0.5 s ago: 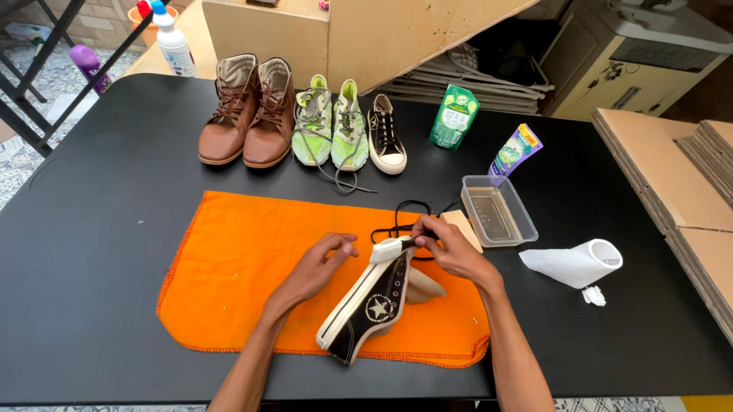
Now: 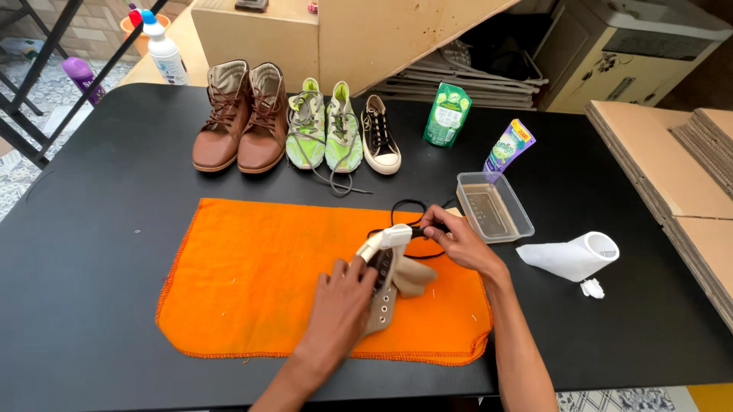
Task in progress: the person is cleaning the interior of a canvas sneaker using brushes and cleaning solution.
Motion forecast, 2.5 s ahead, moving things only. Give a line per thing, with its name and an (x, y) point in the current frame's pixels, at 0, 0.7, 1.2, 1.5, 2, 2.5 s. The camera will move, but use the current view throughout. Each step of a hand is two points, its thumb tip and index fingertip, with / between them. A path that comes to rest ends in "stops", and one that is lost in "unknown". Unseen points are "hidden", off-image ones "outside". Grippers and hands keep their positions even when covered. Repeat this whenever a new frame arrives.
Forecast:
black canvas sneaker without laces: (380, 288) (352, 291) stops
white brush with black handle: (403, 235) (382, 260) (373, 267) (382, 259) (372, 273) (382, 255)
left hand: (369, 306)/(368, 282) (344, 262)/(344, 267) (347, 257)/(344, 269) (346, 259)/(343, 271) stops
right hand: (426, 226)/(426, 232) (401, 245)/(397, 242) (390, 253)/(391, 256) (399, 245)/(400, 250) (390, 256)/(394, 258) (398, 246)/(399, 249)

